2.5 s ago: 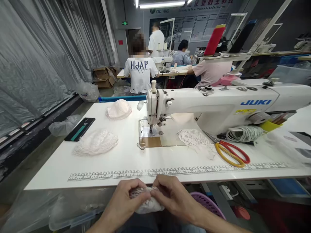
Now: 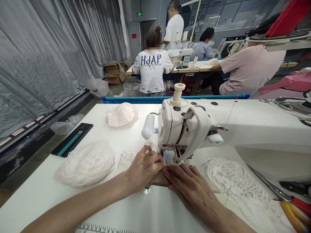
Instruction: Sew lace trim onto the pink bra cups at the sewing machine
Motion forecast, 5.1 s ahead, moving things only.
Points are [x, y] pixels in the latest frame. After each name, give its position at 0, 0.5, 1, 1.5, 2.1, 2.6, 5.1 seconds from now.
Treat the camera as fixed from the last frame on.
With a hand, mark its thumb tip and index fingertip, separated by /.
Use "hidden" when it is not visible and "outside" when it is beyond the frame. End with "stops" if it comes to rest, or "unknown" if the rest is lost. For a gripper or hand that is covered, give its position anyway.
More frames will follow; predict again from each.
lace-covered pale pink bra cup: [136, 157] [135, 156] [133, 152] [137, 196] outside hidden outside
lace-covered pale pink bra cup: [239, 189] [239, 189] [239, 189] [239, 189] [239, 189] [239, 189] outside
left hand: [160, 166]/[162, 169] [162, 166]/[161, 169] [159, 155]/[157, 160] [155, 173]/[149, 173] unknown
right hand: [171, 179]/[163, 173] [172, 180]/[162, 171] [169, 179]/[162, 167] [165, 187]/[163, 166] unknown

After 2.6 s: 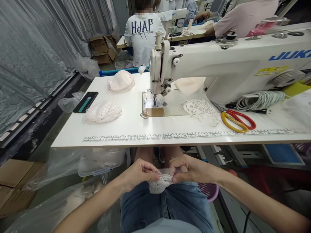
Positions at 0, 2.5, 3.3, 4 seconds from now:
lace-covered pale pink bra cup: [160, 181] [158, 158] [157, 170] [157, 170]
lace-covered pale pink bra cup: [201, 111] [195, 142] [161, 172] [160, 171]
left hand: [163, 178]/[162, 177] [157, 150]/[161, 153] [157, 169]/[166, 166] [157, 168]/[161, 170]
right hand: [172, 183]/[172, 182] [177, 148]/[167, 144] [159, 158]/[160, 163] [169, 159]/[165, 159]

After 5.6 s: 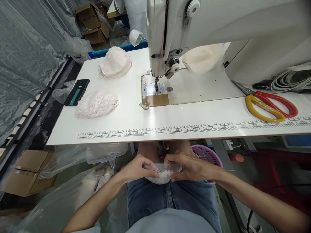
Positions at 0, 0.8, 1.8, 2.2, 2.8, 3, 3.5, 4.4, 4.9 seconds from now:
left hand: [161, 176]/[160, 174] [162, 181]/[161, 178] [164, 179]/[164, 174] [163, 177]/[161, 174] [164, 180]/[162, 173] [166, 177]/[165, 175] [164, 180]/[162, 178] [164, 181]/[162, 182] [159, 183]/[157, 182]
right hand: [172, 177]/[169, 170] [173, 183]/[170, 181] [170, 176]/[172, 177] [172, 176]/[173, 178] [168, 177]/[173, 179] [168, 178]/[173, 180] [172, 181]/[173, 182] [170, 183]/[172, 183] [172, 185]/[173, 185]

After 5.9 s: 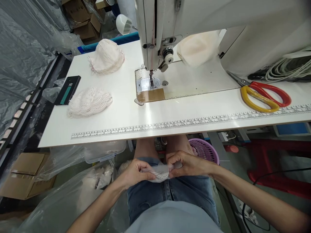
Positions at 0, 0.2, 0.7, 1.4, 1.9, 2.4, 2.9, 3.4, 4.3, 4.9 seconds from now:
lace-covered pale pink bra cup: [158, 173] [160, 173] [159, 171] [154, 174] [155, 168] [153, 163] [155, 164] [145, 143] [123, 97] [123, 97]
lace-covered pale pink bra cup: [161, 173] [162, 172] [160, 169] [156, 175] [163, 171] [181, 186] [179, 183] [175, 172] [167, 175] [170, 173]
left hand: [158, 178]/[156, 176] [161, 175]/[158, 175] [157, 175]/[158, 166] [159, 176]/[156, 169] [155, 169]/[153, 164] [152, 160]/[154, 160] [153, 159]/[156, 159] unknown
right hand: [170, 178]/[171, 177] [168, 178]/[168, 174] [166, 168]/[167, 166] [162, 178]/[165, 171] [173, 176]/[179, 172] [181, 181]/[181, 179] [177, 177]/[176, 177] [178, 161]/[173, 164] [175, 171]/[172, 172] [180, 167]/[178, 170]

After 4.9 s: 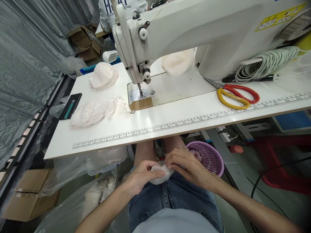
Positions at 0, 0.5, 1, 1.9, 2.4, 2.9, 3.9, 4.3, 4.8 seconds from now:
lace-covered pale pink bra cup: [161, 173] [165, 172] [164, 163] [167, 168] [166, 166] [167, 166] [169, 167] [170, 172] [170, 173]
left hand: [167, 173]/[163, 174] [173, 167]/[170, 166] [172, 159]/[166, 161] [172, 164]/[169, 171] [174, 162]/[170, 170] [175, 165]/[172, 171] [177, 165]/[170, 172] [171, 168]/[166, 173] [168, 172]/[165, 172]
right hand: [169, 166]/[168, 170] [181, 164]/[177, 167] [216, 157]/[202, 156] [174, 161]/[173, 163] [174, 161]/[174, 166] unknown

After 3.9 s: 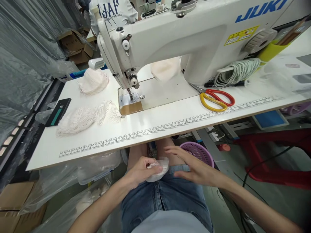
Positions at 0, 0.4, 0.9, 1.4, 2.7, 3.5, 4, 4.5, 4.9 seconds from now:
lace-covered pale pink bra cup: [158, 169] [159, 174] [159, 175] [160, 177] [126, 141] [126, 119] [123, 110] [124, 108] [116, 101]
left hand: [165, 167]/[160, 174] [159, 170]/[156, 175] [156, 174]/[155, 174] [161, 178]/[157, 177] [129, 126]/[128, 126] [126, 107]/[132, 106] [125, 99]/[129, 101] [125, 101]/[127, 101] [126, 102]/[130, 106]
right hand: [177, 169]/[168, 155] [161, 174]/[164, 176] [161, 172]/[164, 176] [161, 177]/[162, 179] unknown

